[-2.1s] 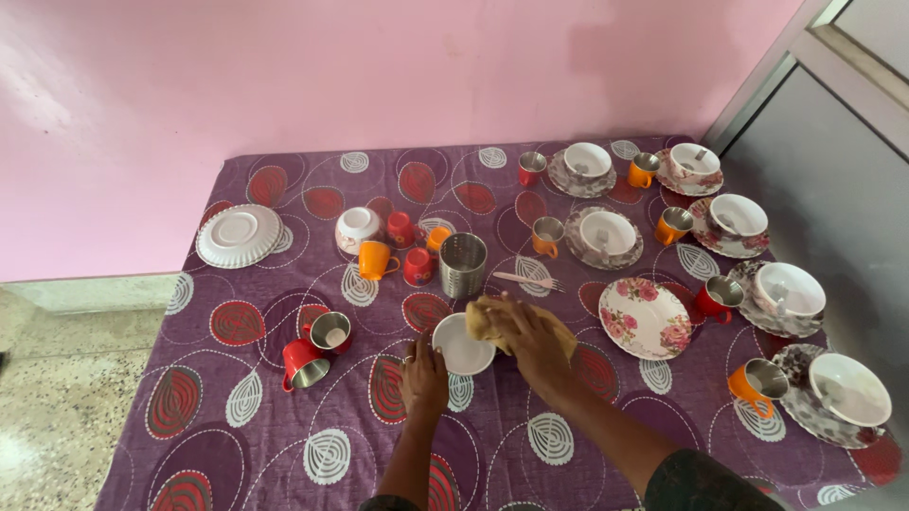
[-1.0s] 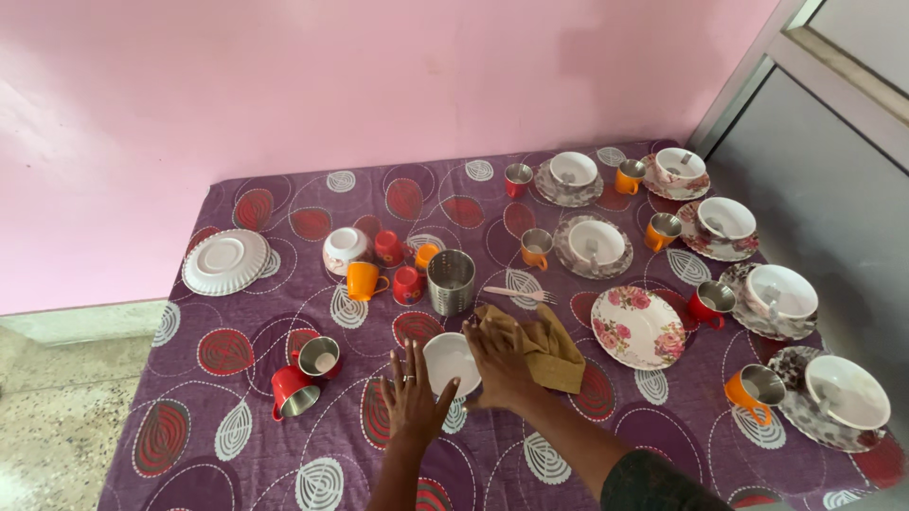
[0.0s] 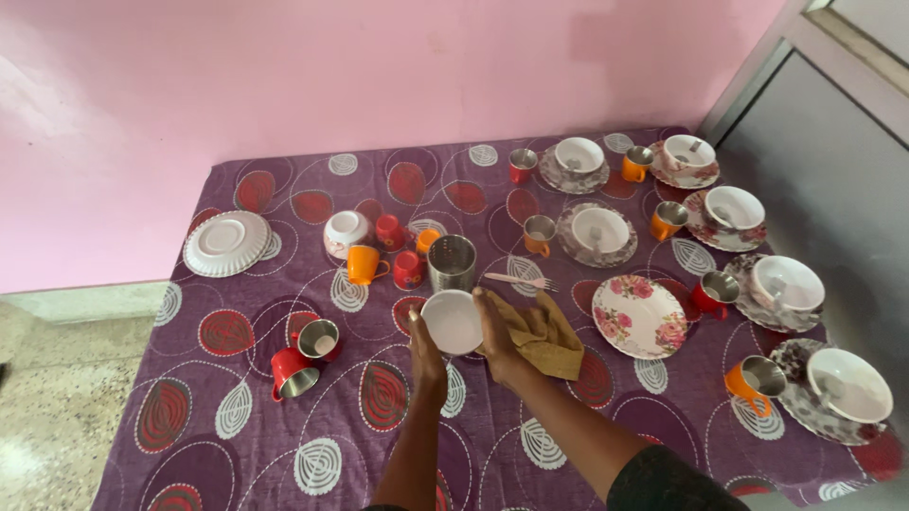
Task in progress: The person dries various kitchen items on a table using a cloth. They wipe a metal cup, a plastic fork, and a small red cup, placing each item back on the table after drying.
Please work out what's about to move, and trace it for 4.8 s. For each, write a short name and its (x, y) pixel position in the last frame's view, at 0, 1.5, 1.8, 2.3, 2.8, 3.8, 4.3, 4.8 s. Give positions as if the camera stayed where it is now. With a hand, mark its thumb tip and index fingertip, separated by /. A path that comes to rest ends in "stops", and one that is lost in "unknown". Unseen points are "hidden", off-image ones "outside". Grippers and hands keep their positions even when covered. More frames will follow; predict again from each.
small white bowl: (453, 321) (639, 307) stops
left hand: (410, 317)/(435, 300) (617, 283)/(608, 278) (622, 288)/(603, 278) (658, 302)/(628, 269) (619, 311)/(600, 269) (434, 384)/(407, 348) (426, 404)/(400, 371) (426, 409)/(403, 373)
right hand: (480, 291)/(469, 296) (675, 288)/(653, 290) (670, 286)/(647, 286) (657, 302)/(671, 273) (615, 318)/(628, 270) (437, 393)/(430, 345) (429, 411)/(417, 358) (431, 417)/(423, 372)

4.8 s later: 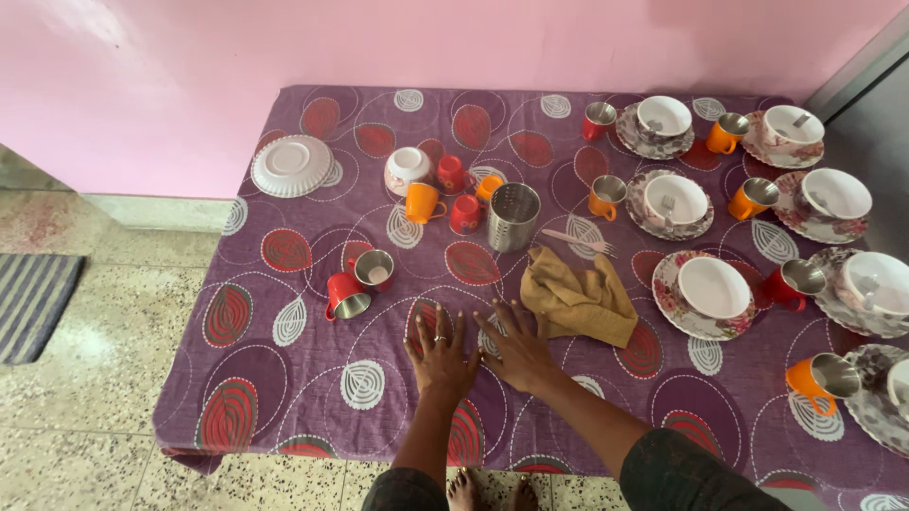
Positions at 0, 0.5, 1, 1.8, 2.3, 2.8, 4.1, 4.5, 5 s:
mustard-brown cloth: (577, 298) (577, 298) (577, 298) (577, 298) (577, 298) (577, 298) (524, 316) (509, 293) (546, 294)
shiny fork: (577, 241) (577, 241) (577, 241) (577, 241) (579, 247) (582, 254) hidden hidden (501, 291)
left hand: (479, 349)/(460, 312) (484, 331)/(473, 293) (547, 288)/(550, 249) (577, 264)/(578, 228) (568, 257)/(568, 245) (549, 264)/(554, 251) (498, 320)/(496, 315) (501, 314)/(502, 310) (488, 315)/(493, 319)
right hand: (482, 357)/(479, 314) (495, 328)/(494, 278) (576, 280)/(579, 240) (586, 261)/(592, 225) (592, 267)/(588, 245) (601, 262)/(610, 230) (529, 293)/(532, 288) (505, 282)/(507, 290) (543, 265)/(528, 282)

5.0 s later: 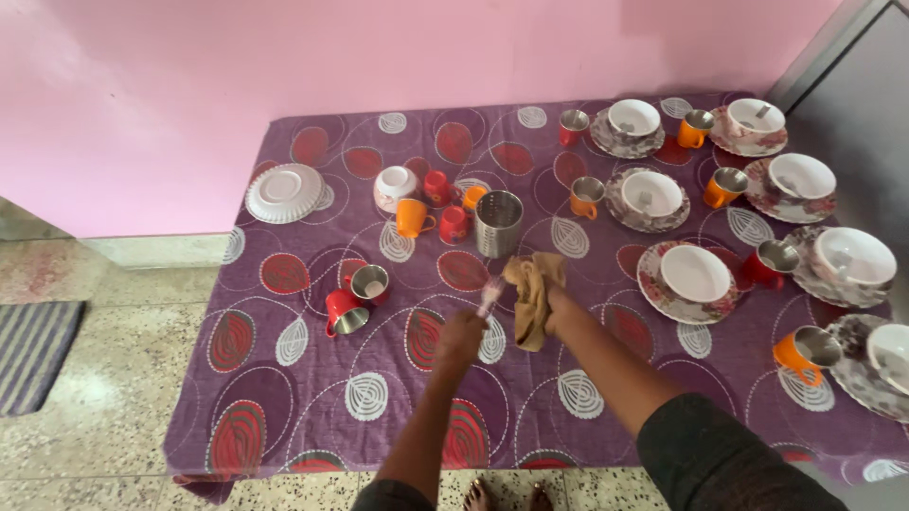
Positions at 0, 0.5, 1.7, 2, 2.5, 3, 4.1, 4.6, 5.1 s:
mustard-brown cloth: (533, 295) (504, 303) (521, 294) (506, 312) (523, 312) (524, 319) (531, 315) (556, 323) (532, 310)
shiny fork: (490, 297) hidden (497, 286) (491, 268) (495, 271) (491, 281) (482, 278) (473, 295) (481, 278)
left hand: (479, 320)/(484, 324) (484, 302)/(480, 306) (483, 299)/(481, 305) (485, 293)/(486, 291) (481, 268)/(472, 271) (488, 265)/(479, 272) (478, 266)/(479, 270) (452, 273)/(449, 278) (485, 274)/(485, 278)
right hand: (527, 268)/(516, 286) (497, 279)/(495, 289) (529, 262)/(520, 292) (505, 274)/(491, 287) (498, 287)/(501, 288) (498, 296)/(499, 294) (511, 308)/(517, 286) (543, 305)/(549, 307) (508, 307)/(519, 271)

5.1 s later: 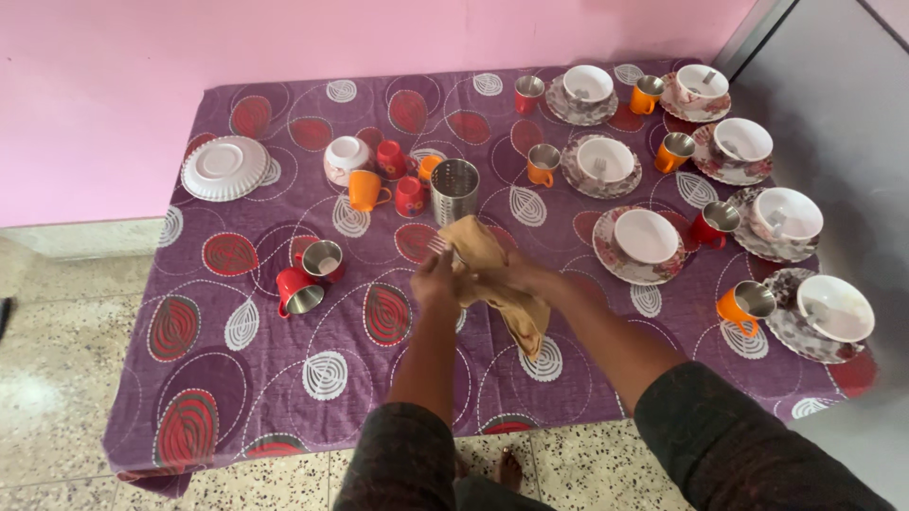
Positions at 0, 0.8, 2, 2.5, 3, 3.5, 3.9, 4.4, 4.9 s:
mustard-brown cloth: (494, 281) (492, 279) (492, 281) (499, 278) (508, 266) (493, 269) (485, 279) (493, 284) (494, 287)
shiny fork: (445, 251) (449, 253) (447, 252) (446, 260) (463, 269) (477, 287) (471, 291) (485, 298) (450, 275)
left hand: (448, 247)/(448, 251) (456, 257)/(458, 253) (452, 247)/(459, 254) (425, 251)/(428, 263) (443, 279)/(445, 281) (473, 282)/(474, 282) (450, 253)/(452, 249) (451, 257)/(441, 245) (440, 266)/(435, 259)
right hand: (471, 278)/(481, 243) (465, 269)/(474, 254) (471, 273)/(483, 232) (484, 270)/(495, 261) (495, 242)/(519, 251) (483, 239)/(478, 254) (460, 259)/(470, 247) (467, 275)/(475, 240) (471, 284)/(488, 278)

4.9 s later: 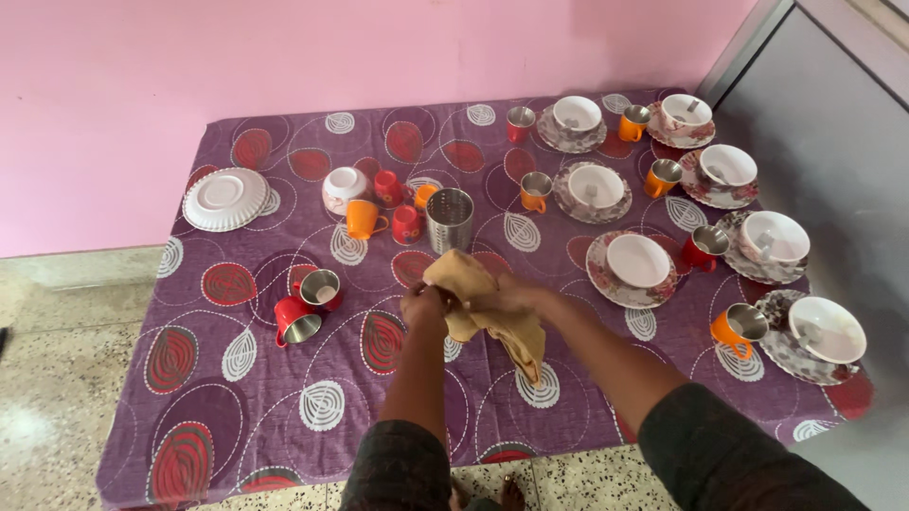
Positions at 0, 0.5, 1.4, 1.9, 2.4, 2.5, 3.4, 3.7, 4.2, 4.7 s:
mustard-brown cloth: (486, 308) (489, 309) (505, 295) (503, 290) (503, 289) (504, 291) (479, 300) (499, 292) (489, 296) (481, 290)
shiny fork: (443, 297) (434, 293) (470, 295) (465, 294) (465, 298) (464, 297) (464, 304) (470, 292) (472, 310) (466, 309)
left hand: (433, 288)/(428, 282) (428, 290)/(423, 288) (452, 303)/(456, 295) (448, 303)/(454, 295) (452, 309)/(461, 301) (452, 307)/(461, 300) (463, 305)/(463, 298) (470, 311)/(468, 300) (474, 313)/(475, 306) (465, 315)/(467, 305)
right hand: (463, 306)/(481, 300) (477, 306)/(485, 315) (508, 257)/(497, 277) (508, 249)/(498, 268) (507, 251)/(493, 267) (508, 252)/(496, 268) (474, 271)/(469, 281) (491, 256)/(479, 269) (476, 259)/(473, 275) (471, 257)/(467, 267)

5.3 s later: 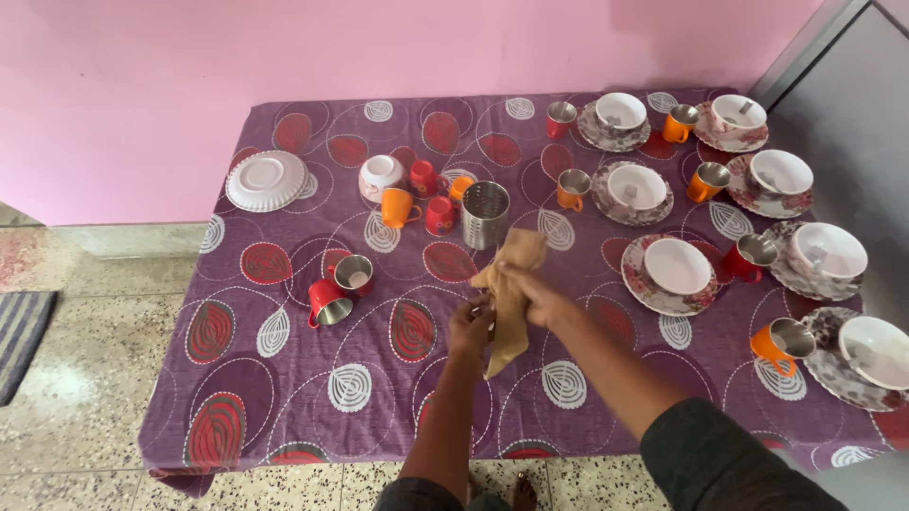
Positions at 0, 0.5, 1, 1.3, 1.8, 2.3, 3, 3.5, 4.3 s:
shiny fork: (490, 304) (492, 300) (490, 298) (480, 293) (464, 286) (448, 279) (439, 278) (447, 278) (584, 272)
left hand: (495, 311)/(490, 298) (497, 307)/(493, 292) (490, 298)/(487, 294) (468, 271)/(470, 276) (464, 266)/(470, 268) (427, 265)/(434, 277) (417, 264)/(432, 270) (439, 260)/(452, 265) (580, 268)/(585, 272)
right hand: (502, 262)/(494, 277) (500, 256)/(496, 275) (493, 265)/(506, 264) (488, 280)/(489, 282) (485, 298)/(488, 305) (485, 303)/(487, 306) (497, 296)/(502, 270) (483, 271)/(493, 249) (588, 277)/(575, 273)

